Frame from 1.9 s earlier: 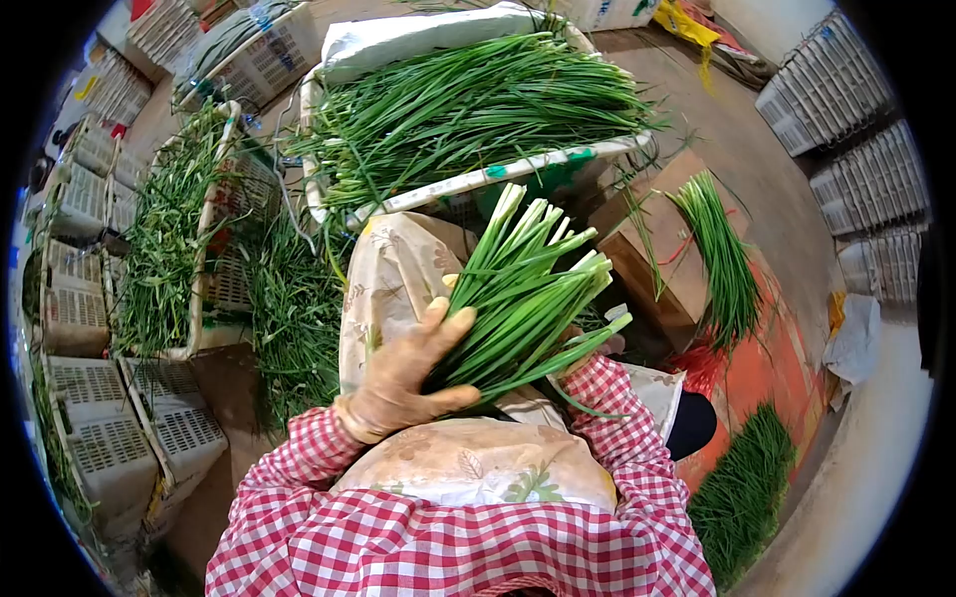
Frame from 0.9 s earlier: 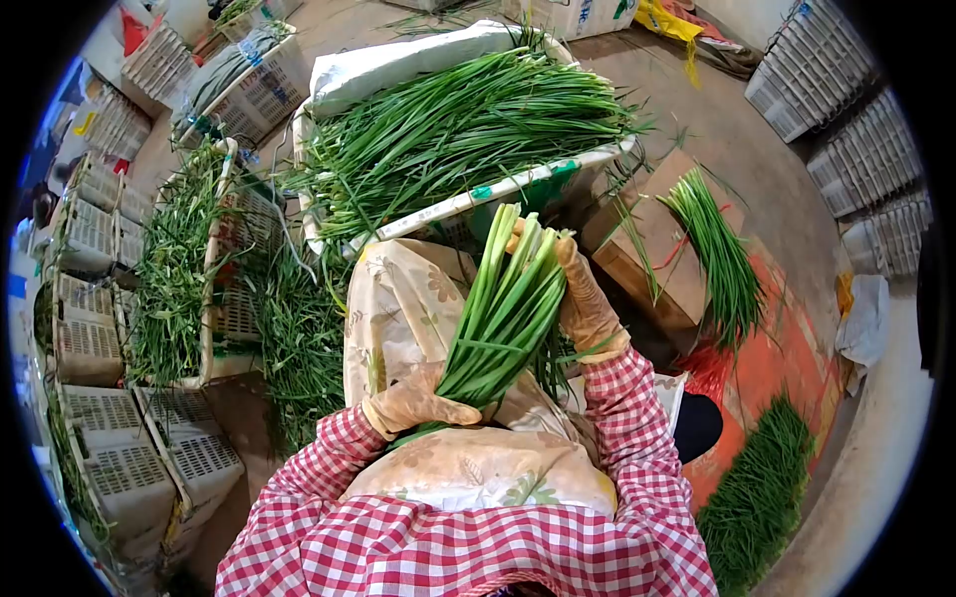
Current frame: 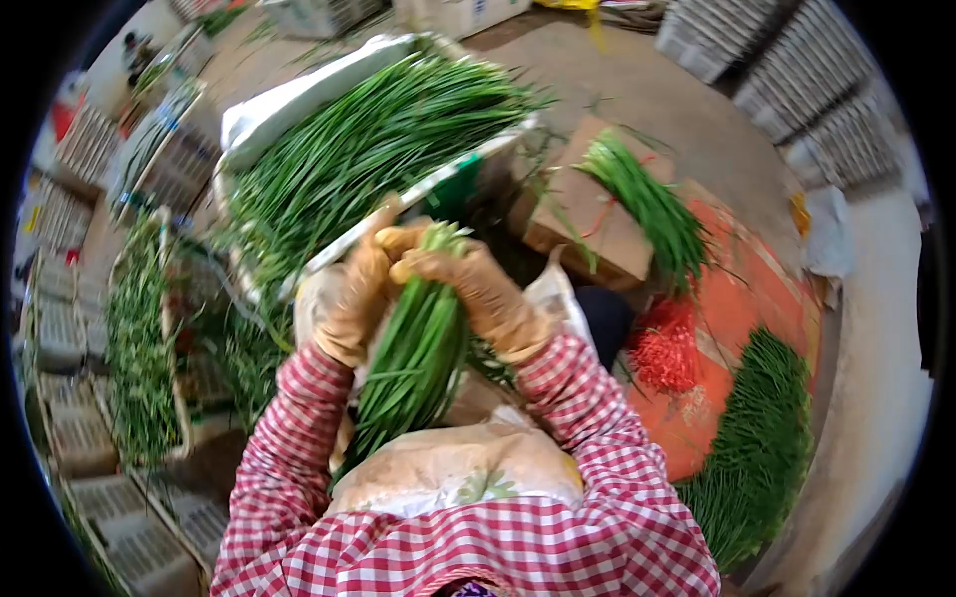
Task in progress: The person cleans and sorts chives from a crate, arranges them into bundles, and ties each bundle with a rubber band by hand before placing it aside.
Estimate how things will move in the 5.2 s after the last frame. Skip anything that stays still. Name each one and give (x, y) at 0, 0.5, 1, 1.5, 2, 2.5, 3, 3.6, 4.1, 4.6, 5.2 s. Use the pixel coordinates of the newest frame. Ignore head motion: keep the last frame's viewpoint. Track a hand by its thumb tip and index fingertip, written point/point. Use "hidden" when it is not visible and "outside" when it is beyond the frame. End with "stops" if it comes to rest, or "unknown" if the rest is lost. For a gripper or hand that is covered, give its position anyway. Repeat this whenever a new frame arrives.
handful of green chives: (415, 346) (440, 365) (413, 108) (773, 177) (683, 162) (651, 189) hidden hidden hidden hidden hidden
bundle of trimmed chives: (650, 204) (650, 204) (650, 204) (650, 204) (650, 204) (649, 200) (643, 202) (648, 186) (640, 193) (632, 193) (626, 188)
left hand: (368, 237)/(397, 207) (477, 320)/(496, 295) (523, 90)/(511, 28) (679, 104)/(664, 84) (597, 202)/(590, 213) (523, 282)/(505, 284) (580, 131)/(580, 126) (605, 113)/(615, 116) (630, 171)/(620, 166) (562, 133)/(558, 125) (393, 104)/(359, 85)
right hand: (416, 259)/(394, 240) (441, 264)/(441, 211) (373, 235)/(477, 51) (761, 207)/(784, 176) (691, 182)/(698, 157) (618, 203)/(643, 151) (609, 211)/(636, 166) (604, 193)/(626, 154) (608, 202)/(636, 159) stops

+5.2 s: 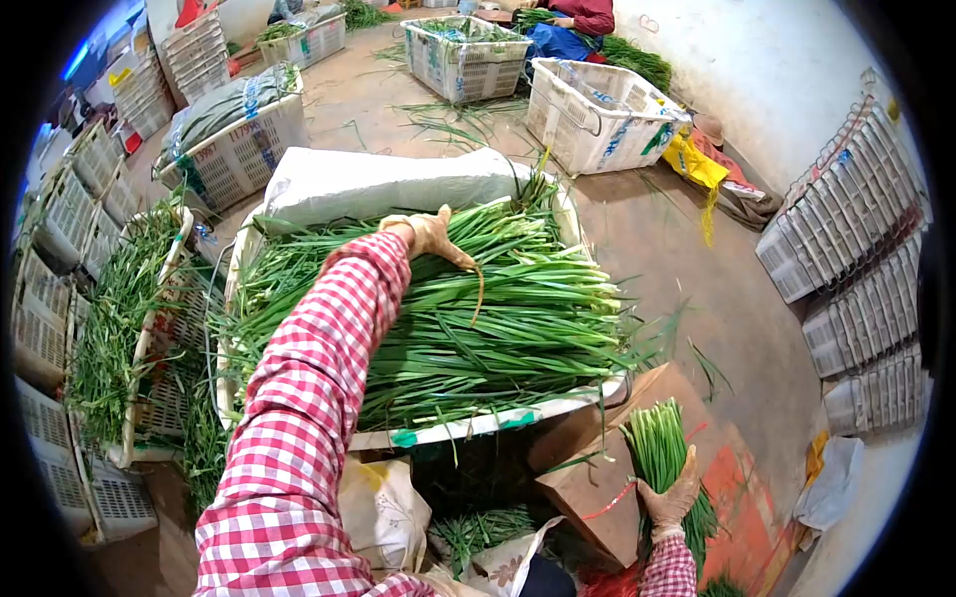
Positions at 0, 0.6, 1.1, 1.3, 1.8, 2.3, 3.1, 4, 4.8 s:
handful of long green chives: (433, 251) (435, 238) (393, 203) (399, 208) (394, 212) (356, 213) (65, 198) (364, 540) (290, 581)
left hand: (472, 269)/(446, 210) (455, 250)/(442, 231) (409, 204)/(419, 196) (416, 212)/(424, 202) (410, 218)/(424, 202) (376, 223)/(398, 190) unknown
right hand: (641, 485)/(695, 448) (639, 487)/(696, 449) (647, 429)/(697, 381) (505, 367)/(531, 304) (471, 248)/(469, 261) (373, 158)/(383, 146) (417, 269)/(456, 234) outside outside

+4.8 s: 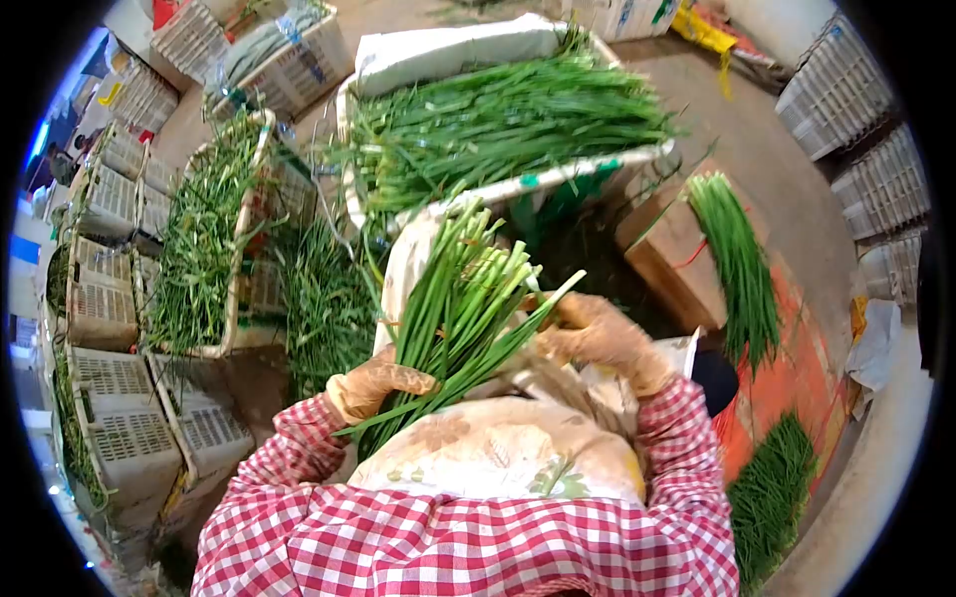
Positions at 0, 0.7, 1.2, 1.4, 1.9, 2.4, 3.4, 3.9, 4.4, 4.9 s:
handful of long green chives: (448, 321) (472, 331) (502, 331) (496, 335) (482, 335) (490, 342) (503, 338) (508, 360) (498, 343) (459, 352)
left hand: (424, 379)/(434, 332) (453, 356)/(459, 336) (472, 373)/(480, 349) (453, 365)/(468, 348) (429, 355)/(452, 342) (448, 374)/(454, 350) (465, 382)/(481, 364) (463, 392)/(482, 383) (465, 416)/(474, 378) (427, 371)/(449, 353)
right hand: (539, 332)/(526, 308) (568, 306)/(567, 300) (573, 270)/(577, 244) (579, 249)/(581, 252) (569, 293)/(564, 291) (648, 239)/(659, 237) (638, 214)/(649, 178) (533, 287)/(516, 271) (592, 250)/(596, 229) (695, 193)/(686, 189)

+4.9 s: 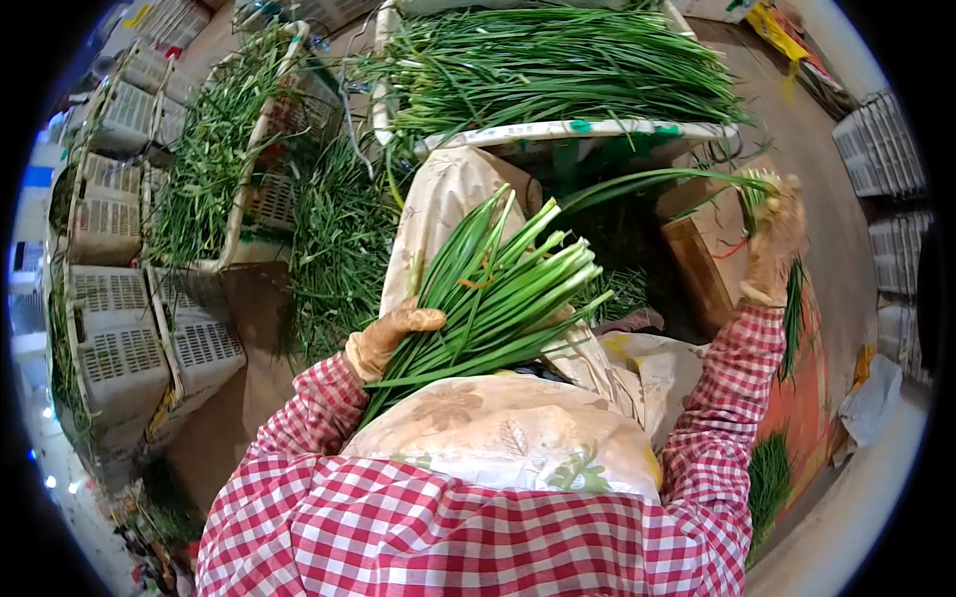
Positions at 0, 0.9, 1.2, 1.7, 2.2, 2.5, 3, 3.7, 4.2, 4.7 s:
handful of long green chives: (475, 298) (504, 273) (494, 287) (504, 283) (505, 288) (520, 286) (536, 293) (520, 299) (503, 284) (588, 276)
left hand: (436, 315)/(463, 297) (449, 250)/(491, 259) (429, 249)/(491, 268) (437, 300)/(499, 275) (448, 293)/(488, 283) (498, 326)/(504, 269) (504, 327)/(516, 282) (506, 345)/(524, 314) (432, 315)/(470, 283) (526, 355)/(576, 295)
right hand: (761, 186)/(751, 180) (504, 347)/(497, 334) (695, 430)/(676, 413) (575, 254)/(586, 232) (664, 406)/(648, 400) (665, 277)/(689, 264) (636, 251)/(630, 234) (551, 274)/(559, 271) (658, 301)/(650, 298) (633, 224)/(564, 206)

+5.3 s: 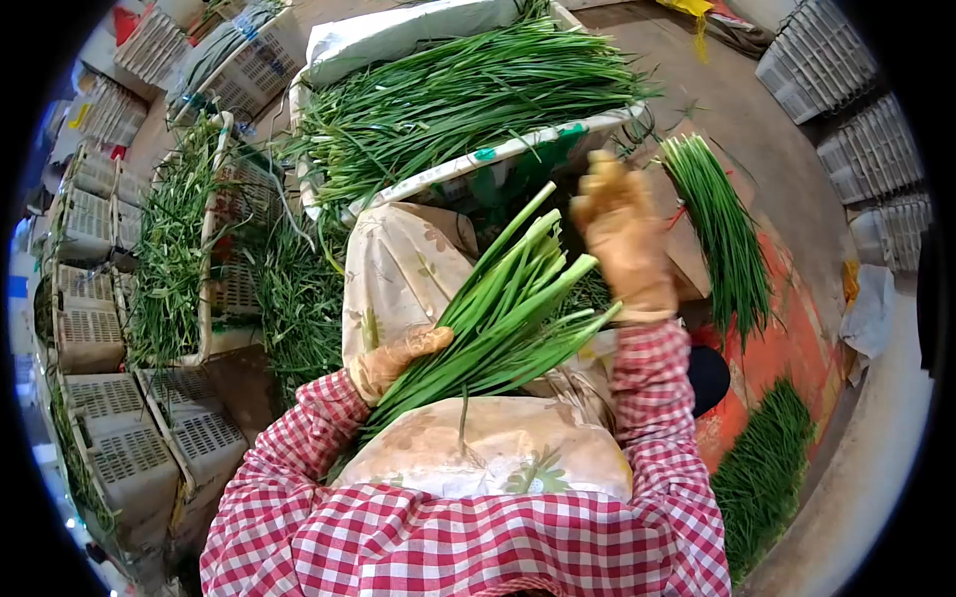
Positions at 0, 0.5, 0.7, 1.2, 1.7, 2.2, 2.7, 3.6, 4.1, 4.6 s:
handful of long green chives: (500, 316) (483, 313) (480, 315) (465, 320) (443, 323) (448, 327) (441, 331) (428, 327) (438, 325) (431, 330)
left hand: (445, 335)/(472, 333) (462, 356)/(473, 322) (468, 359)/(479, 332) (419, 356)/(448, 341) (405, 366)/(424, 345) (399, 376)/(413, 370) (385, 354)/(413, 341) (386, 351)/(416, 341) (385, 356)/(412, 340) (374, 344)/(407, 336)
right hand: (641, 174)/(589, 164) (500, 273)/(530, 236) (493, 267)/(518, 220) (627, 182)/(642, 177) (493, 290)/(504, 277) (579, 186)/(599, 166) (590, 184)/(598, 186) (463, 273)/(453, 230) (521, 210)/(543, 196) (600, 176)/(606, 180)

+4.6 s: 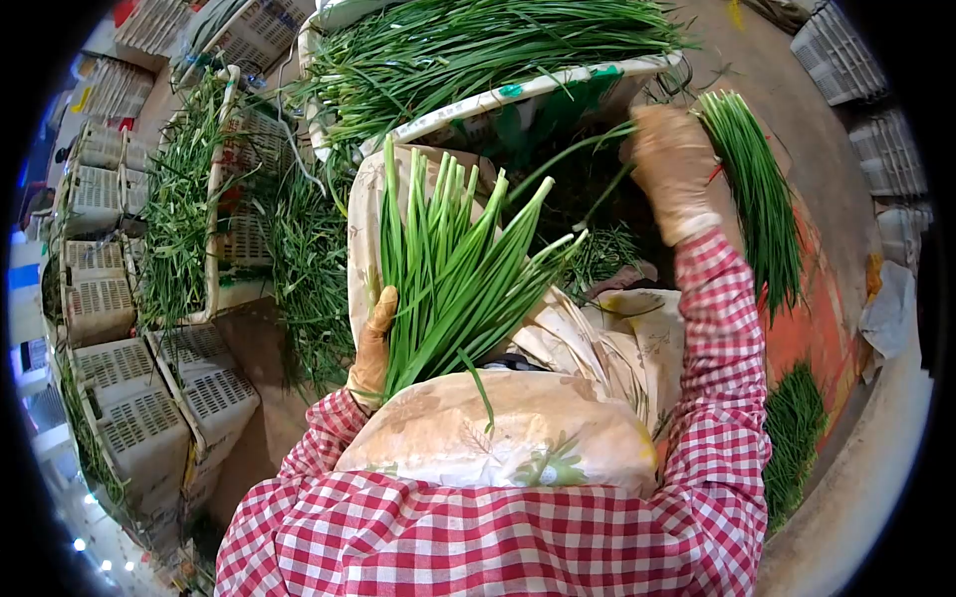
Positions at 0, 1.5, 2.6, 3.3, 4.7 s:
handful of long green chives: (448, 276) (440, 262) (456, 244) (437, 244) (586, 222)
left hand: (385, 291)/(422, 284) (370, 282)/(441, 274) (398, 296)/(423, 272) (389, 285)/(426, 258) (522, 147)/(594, 111)
right hand: (640, 116)/(646, 122) (608, 224)/(598, 212) (562, 217)/(558, 202) (575, 222)/(579, 217) (589, 327)/(552, 278)

